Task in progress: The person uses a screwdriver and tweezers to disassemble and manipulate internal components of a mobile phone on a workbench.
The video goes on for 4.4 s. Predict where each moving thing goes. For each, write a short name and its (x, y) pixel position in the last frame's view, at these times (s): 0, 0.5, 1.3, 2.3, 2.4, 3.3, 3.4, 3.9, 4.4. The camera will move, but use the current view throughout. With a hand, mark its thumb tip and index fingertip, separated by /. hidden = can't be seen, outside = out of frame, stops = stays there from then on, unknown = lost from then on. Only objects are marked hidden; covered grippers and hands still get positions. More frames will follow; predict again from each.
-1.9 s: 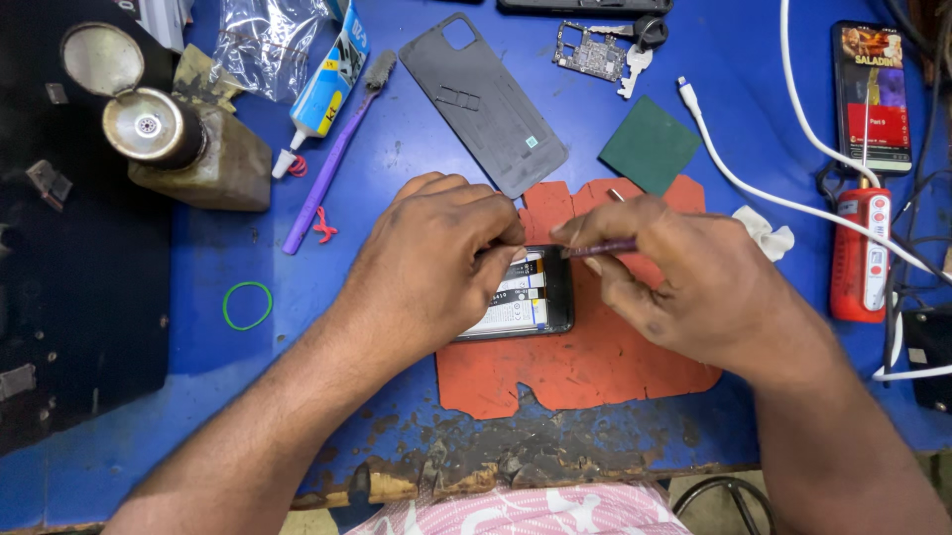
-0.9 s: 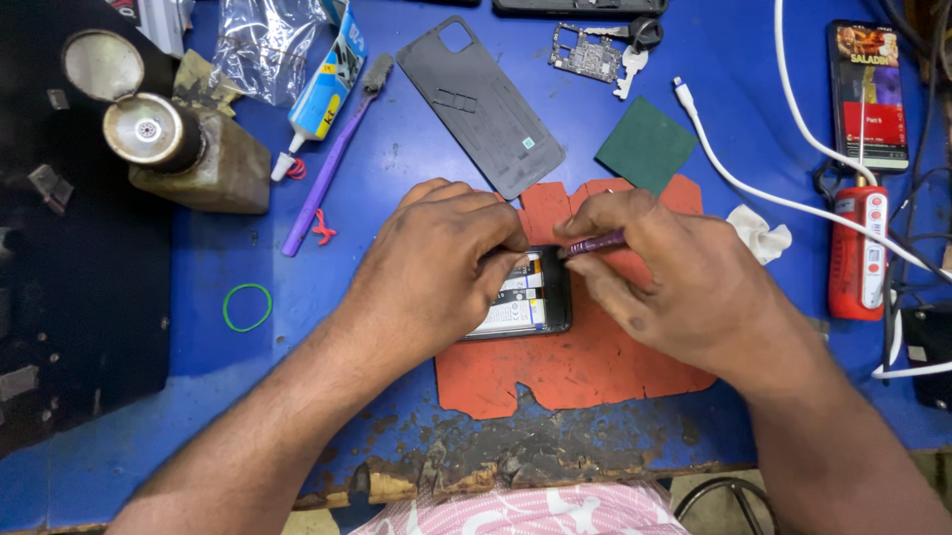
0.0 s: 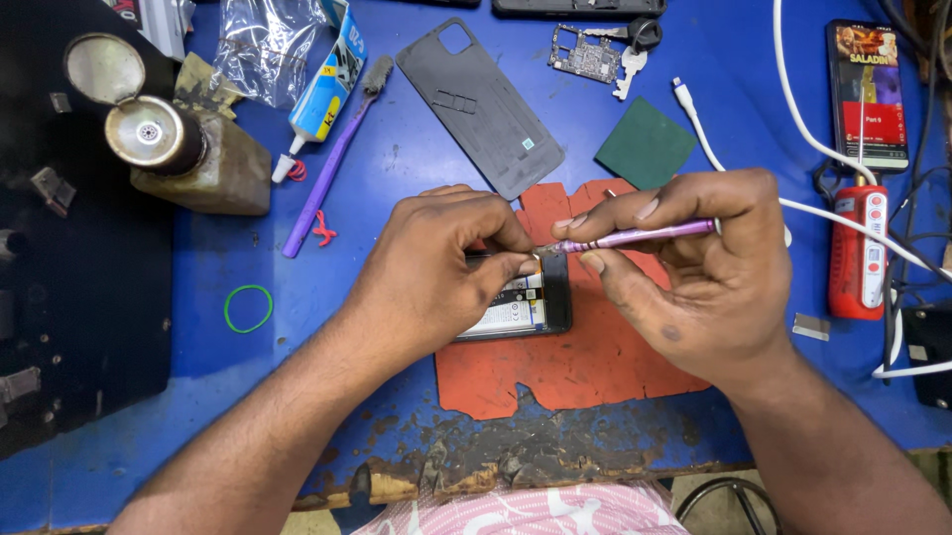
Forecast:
purple precision screwdriver: (637, 236) (635, 238) (602, 272) (588, 281) (588, 281) (589, 276) (611, 255) (647, 247) (651, 242)
left hand: (532, 266)/(513, 258) (528, 266)/(512, 250) (504, 277)/(515, 261) (505, 277)/(512, 260) (504, 276)/(512, 261) (516, 269)/(507, 260) (520, 269)/(509, 255) (536, 274)/(512, 252) (538, 275)/(517, 251)
right hand: (599, 253)/(659, 205) (605, 258)/(670, 205) (584, 294)/(597, 255) (579, 314)/(575, 272) (568, 307)/(574, 277) (567, 303)/(581, 262) (577, 284)/(598, 235) (617, 261)/(685, 218) (625, 255)/(696, 214)

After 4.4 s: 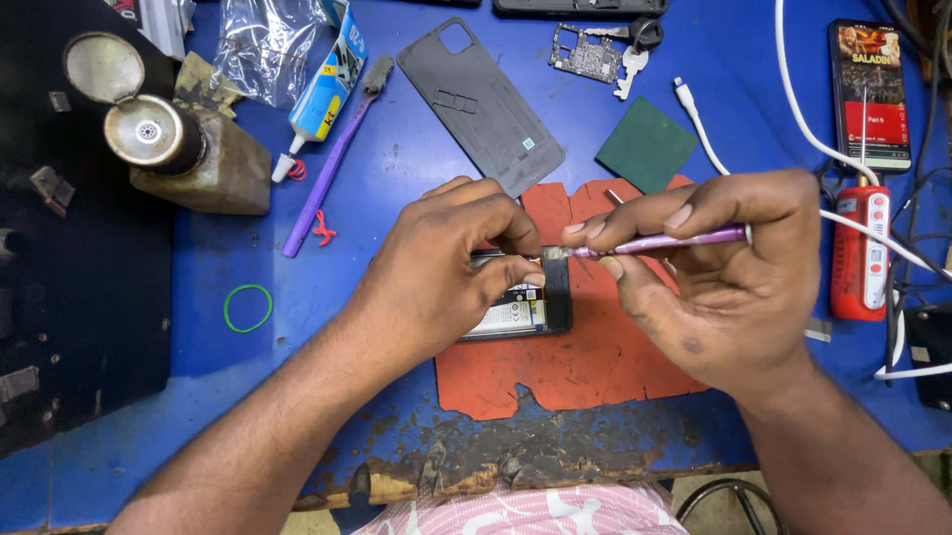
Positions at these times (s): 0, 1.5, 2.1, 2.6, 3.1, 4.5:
purple precision screwdriver: (654, 242) (659, 244) (662, 222) (705, 223) (674, 240) (652, 290)
opened phone with exposed battery: (498, 305) (504, 308) (506, 311) (491, 301) (500, 305) (521, 307)
left hand: (540, 275)/(519, 251) (541, 272)/(524, 255) (550, 257)/(552, 246) (540, 254)/(539, 241) (545, 266)/(544, 249) (522, 289)/(527, 277)
right hand: (627, 256)/(700, 214) (635, 255)/(711, 217) (629, 240)/(714, 185) (665, 232)/(760, 196) (641, 247)/(729, 211) (628, 311)/(687, 259)

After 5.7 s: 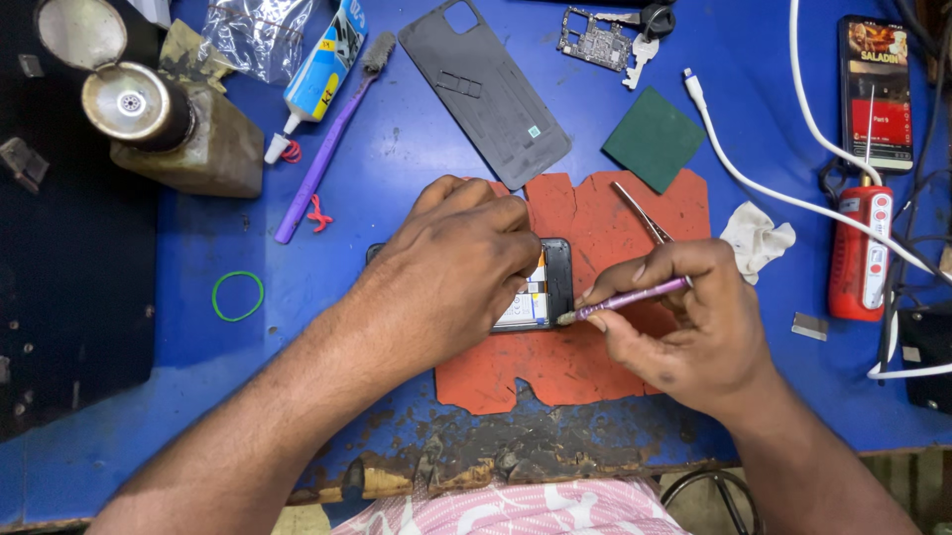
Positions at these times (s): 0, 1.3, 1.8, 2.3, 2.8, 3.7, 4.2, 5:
purple precision screwdriver: (628, 299) hidden hidden hidden (629, 294) (682, 290) (677, 290) (623, 329)
opened phone with exposed battery: (516, 299) (503, 303) (499, 301) (499, 306) (503, 307) (502, 273) (507, 280) (508, 291)
left hand: (517, 274)/(525, 267) (532, 249)/(526, 237) (547, 246)/(537, 235) (549, 261)/(532, 249) (550, 273)/(536, 257) (558, 297)/(544, 280) (559, 305)/(548, 281) (521, 346)/(517, 245)
right hand: (603, 318)/(652, 272) (578, 358)/(590, 342) (579, 371)/(587, 351) (585, 359)/(586, 335) (598, 316)/(628, 272) (655, 295)/(744, 272) (649, 303)/(731, 275) (609, 344)/(645, 334)

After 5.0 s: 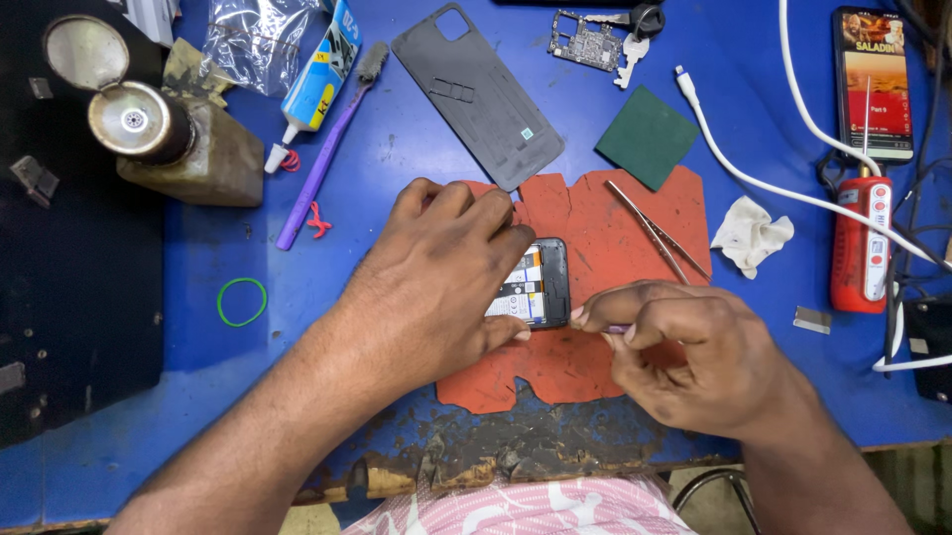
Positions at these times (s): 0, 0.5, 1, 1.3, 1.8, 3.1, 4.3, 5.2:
purple precision screwdriver: (620, 328) (590, 324) (590, 323) (589, 325) (587, 321) (612, 254) stops
metal tweezers: (656, 233) (656, 233) (656, 233) (656, 233) (656, 233) (736, 250) (599, 333) (583, 322)
opened phone with exposed battery: (504, 293) (505, 293) (503, 293) (505, 294) (502, 294) (527, 287) (530, 289) (530, 298)
left hand: (519, 347)/(512, 247) (515, 345)/(513, 249) (516, 345)/(514, 247) (516, 345)/(516, 252) (514, 348)/(516, 248) (551, 334)/(509, 242) (534, 338)/(507, 259) (534, 339)/(509, 260)
right hand: (607, 344)/(641, 334) (591, 344)/(623, 321) (579, 343)/(617, 322) (580, 342)/(618, 320) (575, 345)/(611, 314) (660, 258)/(692, 234) (574, 309)/(563, 278) (562, 290)/(545, 260)

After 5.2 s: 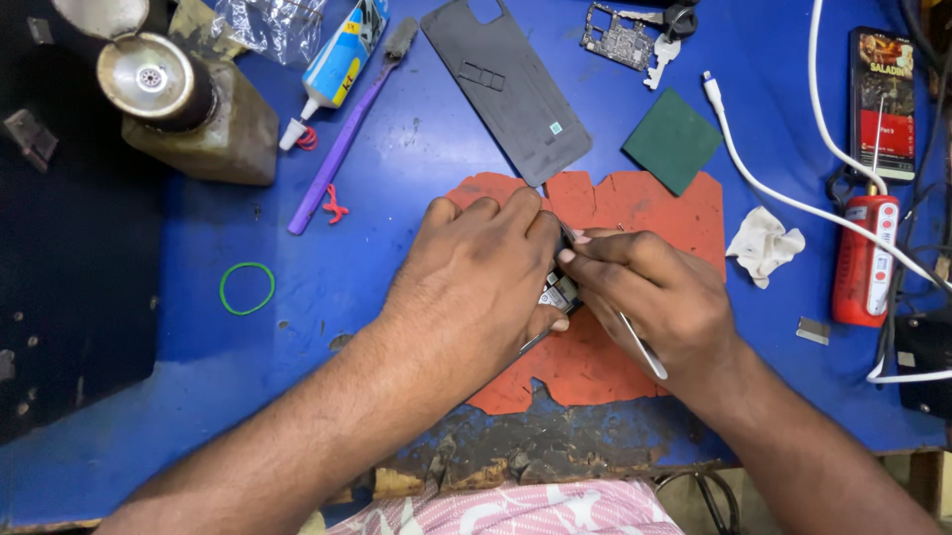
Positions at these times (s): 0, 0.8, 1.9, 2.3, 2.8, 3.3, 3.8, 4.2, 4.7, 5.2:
metal tweezers: (622, 318) (720, 277) (684, 313) (673, 306) (657, 311) (606, 307) (626, 309) (690, 290) (714, 299) (584, 337)
opened phone with exposed battery: (553, 291) (568, 289) (520, 302) (517, 302) (546, 286) (545, 292) (547, 289) (552, 287) (555, 288) (538, 279)
left hand: (555, 333)/(535, 251) (547, 347)/(527, 262) (469, 318)/(463, 262) (452, 386)/(475, 282) (522, 360)/(505, 264) (500, 333)/(493, 265) (503, 335)/(488, 267) (504, 334)/(495, 260) (495, 327)/(486, 263) (473, 318)/(451, 279)
right hand: (584, 284)/(573, 253) (656, 252)/(676, 247) (628, 285)/(646, 286) (618, 277)/(639, 278) (606, 295)/(612, 282) (569, 298)/(572, 284) (582, 295)/(592, 286) (644, 263)/(657, 258) (641, 264)/(660, 262) (540, 322)/(542, 313)

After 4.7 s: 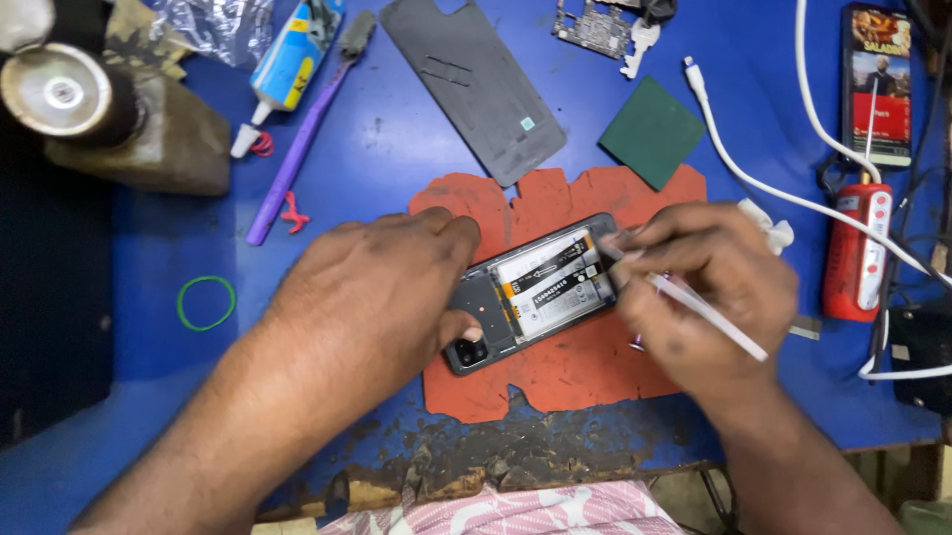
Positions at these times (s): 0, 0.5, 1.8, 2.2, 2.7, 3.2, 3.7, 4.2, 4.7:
metal tweezers: (690, 300) (557, 344) (564, 337) (563, 336) (520, 364) (509, 364) (541, 403) (558, 423) (589, 413)
opened phone with exposed battery: (527, 293) (509, 284) (507, 279) (503, 284) (527, 268) (532, 266) (525, 287) stops
left hand: (466, 335)/(454, 269) (443, 327)/(419, 286) (440, 325)/(420, 284) (435, 329)/(412, 289) (424, 318)/(411, 278) (427, 322)/(383, 274) (418, 300)/(383, 275) (444, 315)/(417, 273) (445, 313)/(420, 268)
right hand: (615, 265)/(634, 263) (512, 329)/(513, 320) (516, 314)/(529, 315) (508, 319)/(524, 312) (476, 343)/(487, 338) (469, 356)/(471, 341) (492, 405)/(494, 386) (509, 428)/(504, 411) (548, 427)/(529, 408)

